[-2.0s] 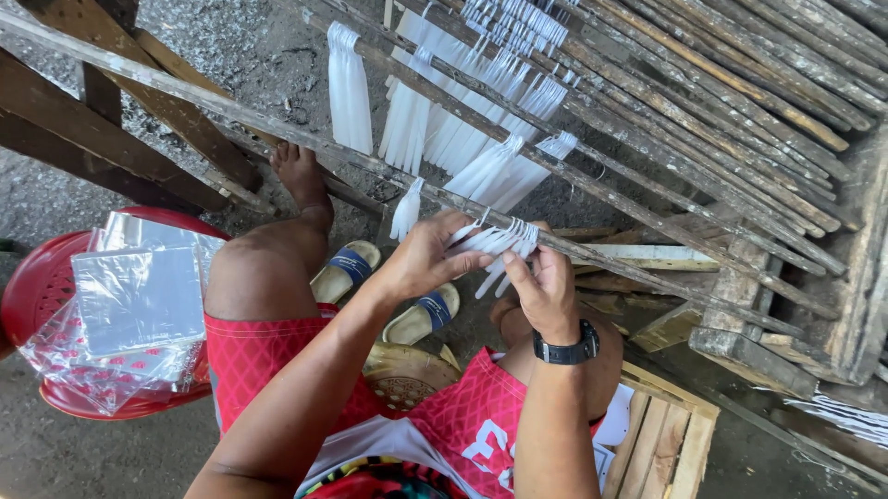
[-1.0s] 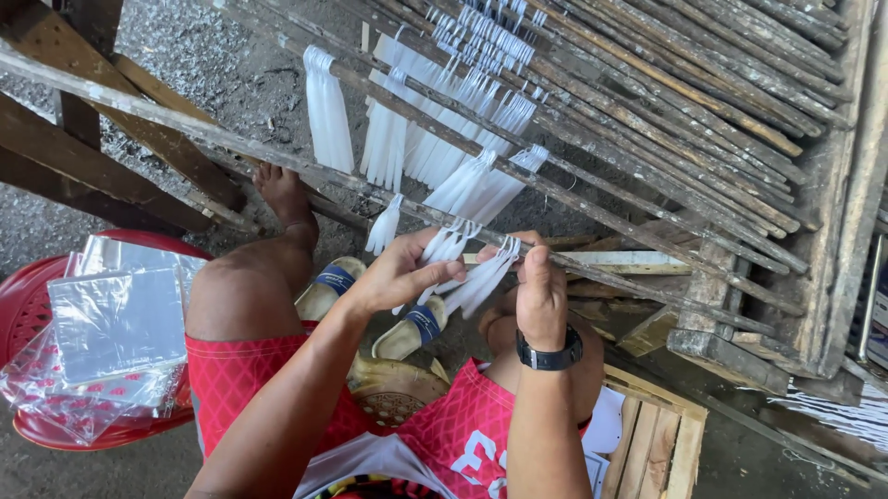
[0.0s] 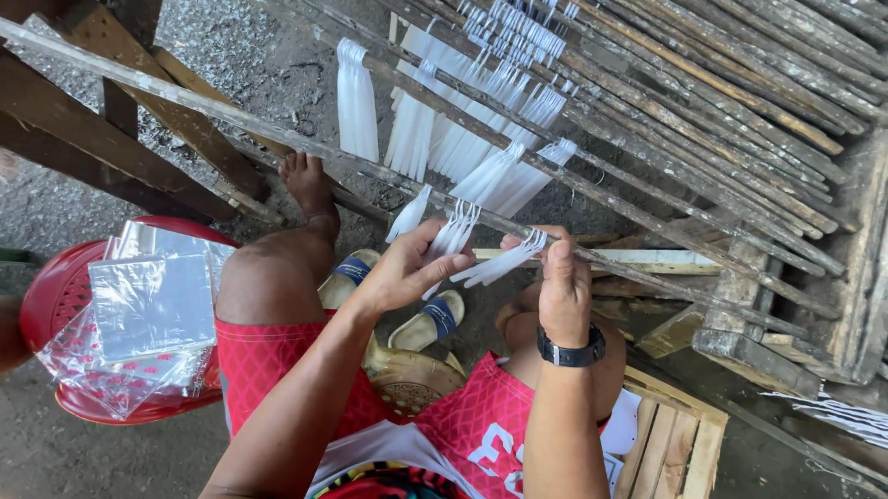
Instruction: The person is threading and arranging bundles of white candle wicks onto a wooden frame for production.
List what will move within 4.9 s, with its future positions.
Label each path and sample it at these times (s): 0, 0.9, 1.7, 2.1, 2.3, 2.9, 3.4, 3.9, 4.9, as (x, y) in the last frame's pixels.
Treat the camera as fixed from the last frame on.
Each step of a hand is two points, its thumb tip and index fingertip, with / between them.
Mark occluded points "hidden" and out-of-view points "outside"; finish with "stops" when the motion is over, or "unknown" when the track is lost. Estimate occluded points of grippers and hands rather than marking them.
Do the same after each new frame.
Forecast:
left hand: (465, 259)/(465, 250) (451, 257)/(467, 249) (456, 265)/(463, 256) (446, 263)/(456, 261) (442, 265)/(455, 266) (446, 257)/(450, 252) (440, 267)/(436, 260) (445, 268)/(435, 266) (446, 278)/(435, 275)

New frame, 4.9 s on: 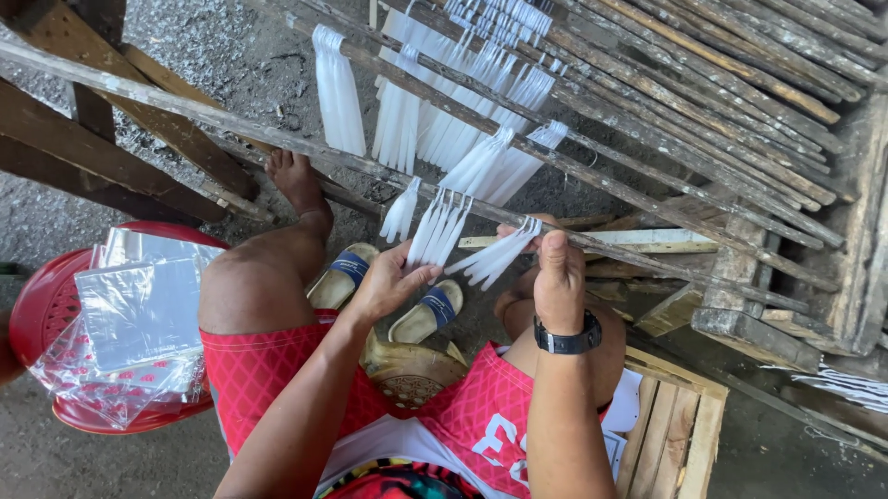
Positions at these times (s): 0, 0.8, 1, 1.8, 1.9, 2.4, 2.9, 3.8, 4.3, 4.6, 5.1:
long wax-spattered wooden rod: (386, 175) (495, 202) (497, 202) (474, 191) (472, 191) (469, 186) (471, 179) (448, 183) (481, 183) (470, 181) (447, 222)
bunch of thin white candles: (444, 233) (447, 236) (446, 238) (449, 230) (450, 229) (452, 228) (459, 229) (450, 221) (472, 223) (465, 221) (429, 228)
left hand: (441, 269)/(430, 267) (435, 262)/(423, 261) (438, 268)/(425, 260) (438, 254)/(431, 246) (442, 251)/(436, 242) (456, 239)/(444, 226) (441, 230)/(447, 226) (439, 248)/(431, 237) (425, 282)/(405, 255) (443, 277)/(436, 264) (557, 242)/(549, 229)
right hand: (562, 233)/(508, 230) (547, 221)/(503, 240) (557, 226)/(504, 238) (563, 224)/(505, 227) (561, 224)/(503, 227) (570, 230)/(508, 210) (574, 227)/(494, 200) (501, 243)/(506, 223) (510, 244)/(509, 246) (513, 248)/(511, 240) (595, 246)/(589, 222)

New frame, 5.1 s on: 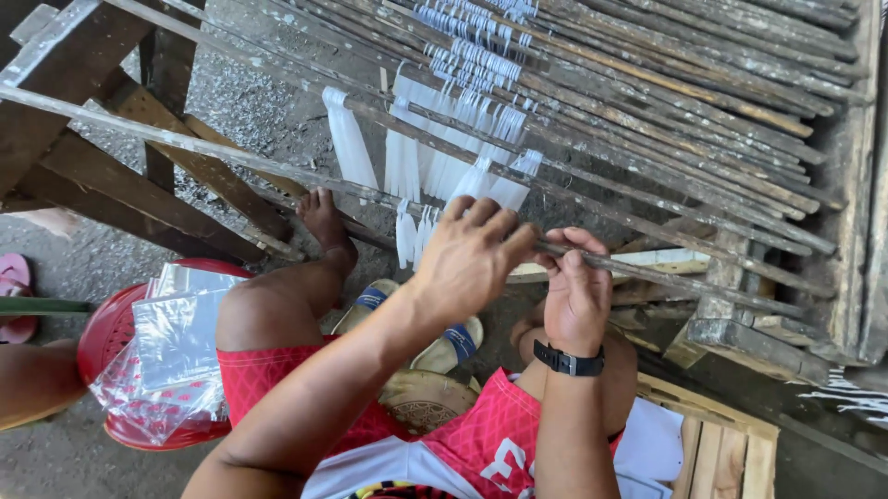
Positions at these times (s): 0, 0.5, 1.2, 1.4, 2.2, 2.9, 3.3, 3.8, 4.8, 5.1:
long wax-spattered wooden rod: (391, 202) (383, 201) (349, 184) stops
bunch of thin white candles: (419, 237) (426, 250) (381, 234) (381, 234) (381, 234) (411, 241) (391, 228) (406, 218) (388, 223) (399, 228)
left hand: (532, 245)/(525, 234) (441, 220)/(435, 203) (403, 218)/(381, 172) (376, 251)/(349, 201) (372, 307)/(356, 277) (404, 214)/(399, 219) (390, 217)/(389, 195) (409, 240)/(406, 218) (392, 232)/(388, 215) (396, 228)/(391, 213)
right hand: (577, 253)/(572, 232) (573, 243)/(569, 233) (553, 281)/(546, 255) (595, 397)/(593, 365) (499, 372)/(508, 351) (518, 369)/(523, 344) (415, 227)/(429, 204) (405, 231)/(421, 210) (391, 221)/(402, 208) (402, 221)/(413, 211)

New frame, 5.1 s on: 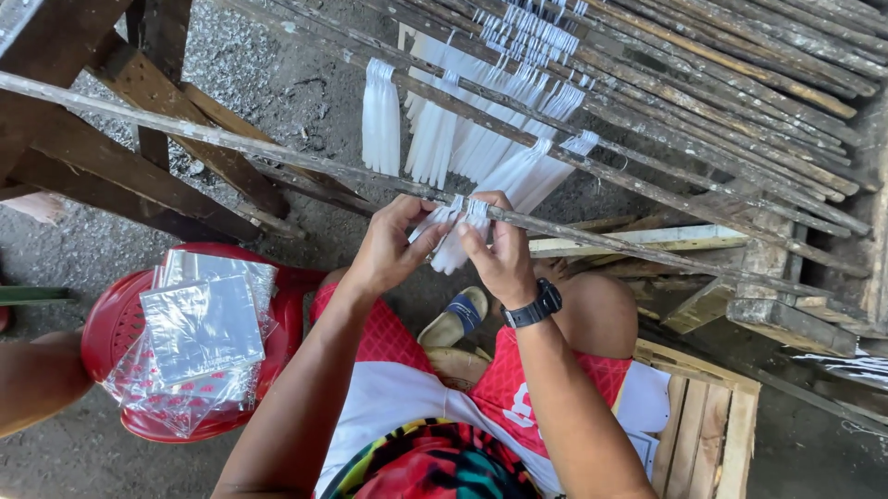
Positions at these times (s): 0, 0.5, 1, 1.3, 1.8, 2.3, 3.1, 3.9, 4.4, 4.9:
bunch of thin white candles: (455, 231) (455, 235) (463, 236) (466, 246) (467, 255) (468, 259) (470, 253) (465, 237) stops
left hand: (445, 229)/(437, 212) (449, 232)/(441, 213) (449, 233)/(432, 228) (449, 234)/(426, 210) (466, 279)/(452, 249) (458, 273)/(450, 268) (458, 273)/(450, 268) (450, 259)/(424, 225) (402, 317)/(384, 269) (320, 320)/(317, 308)
right hand: (460, 225)/(468, 212) (460, 223)/(461, 218) (457, 240)/(468, 230) (457, 251)/(464, 234) (465, 262)/(471, 240) (468, 263)/(477, 245) (476, 270)/(479, 248) (484, 272)/(499, 227) (592, 348)/(624, 305) (594, 377)/(632, 357)

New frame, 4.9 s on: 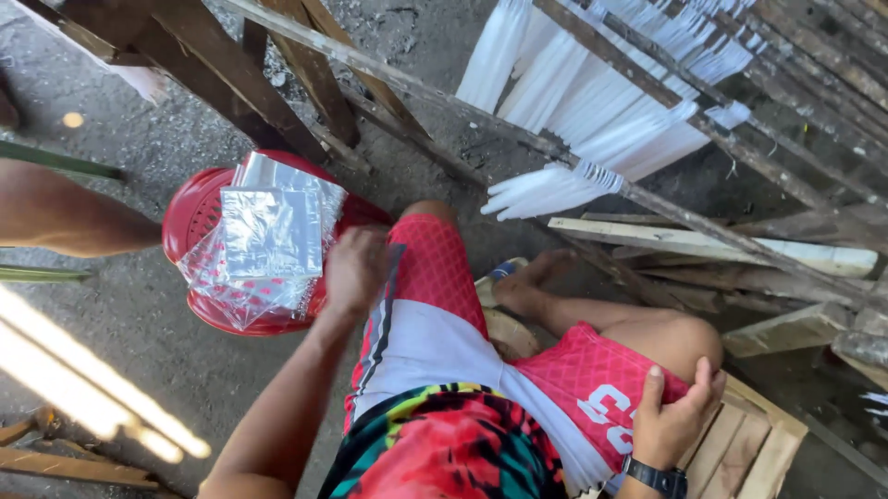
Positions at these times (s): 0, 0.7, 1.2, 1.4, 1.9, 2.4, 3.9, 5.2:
clear plastic bag: hidden (266, 236) (271, 228) (266, 242) (188, 280) hidden hidden (549, 231)
left hand: (388, 248)/(387, 236) (288, 248)/(268, 255) (272, 254)/(263, 258) (253, 276)/(244, 277) (215, 295)/(208, 300) (379, 232)/(381, 230) (474, 216)/(467, 212) (599, 305)/(582, 285)
right hand: (657, 370)/(705, 360) (597, 315)/(616, 296) (613, 335)/(632, 317) (608, 332)/(628, 314) (597, 325)/(617, 307) (613, 333)/(634, 315) (702, 297)/(693, 290) (596, 277)/(595, 278)

